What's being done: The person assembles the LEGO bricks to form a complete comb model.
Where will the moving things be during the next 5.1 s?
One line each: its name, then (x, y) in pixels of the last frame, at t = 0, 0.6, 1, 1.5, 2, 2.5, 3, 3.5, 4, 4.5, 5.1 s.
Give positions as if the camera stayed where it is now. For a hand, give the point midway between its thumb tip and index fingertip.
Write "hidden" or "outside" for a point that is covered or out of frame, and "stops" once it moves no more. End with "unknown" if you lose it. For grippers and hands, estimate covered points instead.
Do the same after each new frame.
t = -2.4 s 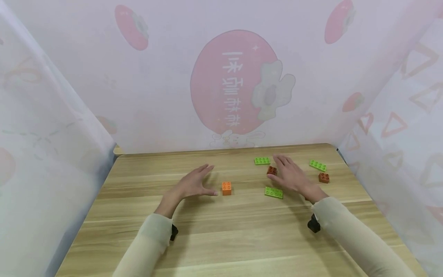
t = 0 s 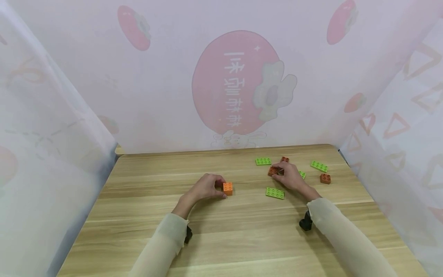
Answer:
brown square LEGO brick: (273, 172) (268, 171) (264, 172) (256, 174) (246, 177) (238, 180) (232, 183) (229, 184) stops
right hand: (263, 170) (258, 170) (254, 172) (246, 173) (237, 176) (229, 180) (224, 182) (222, 184) (219, 183) stops

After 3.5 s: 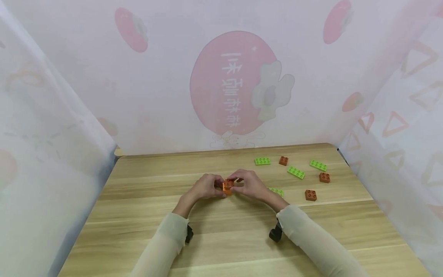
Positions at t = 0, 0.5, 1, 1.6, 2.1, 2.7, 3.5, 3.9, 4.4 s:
right hand: (221, 184) (219, 184) (217, 183) (217, 183) (217, 183) (217, 184) (230, 180) (242, 180) (256, 184)

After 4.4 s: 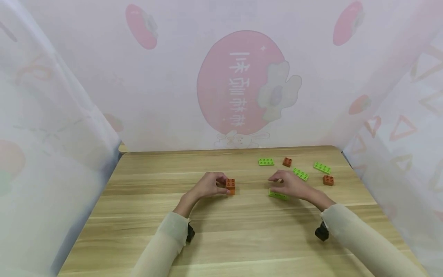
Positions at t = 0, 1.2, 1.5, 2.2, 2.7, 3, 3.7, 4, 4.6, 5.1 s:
lime green LEGO plate: (278, 195) (277, 192) (275, 191) (270, 186) (263, 180) (256, 179) (247, 177) (244, 177) (238, 179) (235, 180)
right hand: (260, 184) (264, 192) (262, 191) (257, 186) (250, 181) (245, 179) (235, 177) (231, 178) (226, 180) (223, 181)

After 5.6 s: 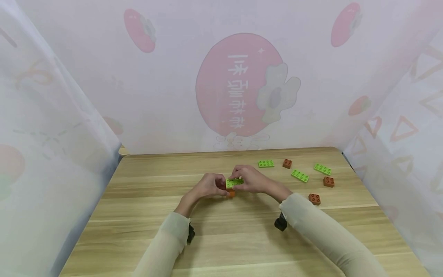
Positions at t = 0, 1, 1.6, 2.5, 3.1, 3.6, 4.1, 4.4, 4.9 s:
right hand: (222, 183) (222, 184) (223, 184) (246, 177) (268, 179) (283, 182) (294, 189) (299, 195) (303, 199)

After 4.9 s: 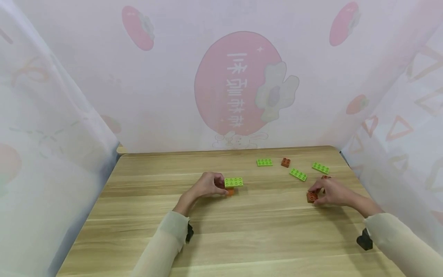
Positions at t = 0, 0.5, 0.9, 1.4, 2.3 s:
brown square LEGO brick: (312, 197) (312, 197) (311, 193) (305, 189) (291, 182)
right hand: (301, 197) (301, 197) (299, 193) (294, 189) (280, 181)

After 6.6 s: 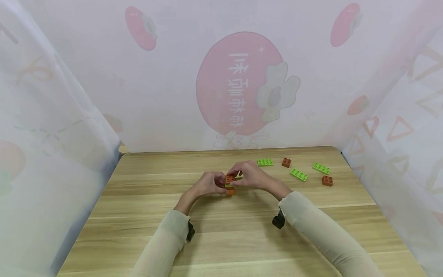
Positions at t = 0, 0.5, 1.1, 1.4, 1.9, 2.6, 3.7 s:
right hand: (220, 180) (220, 180) (220, 180) (220, 180) (220, 180) (220, 179) (245, 163)

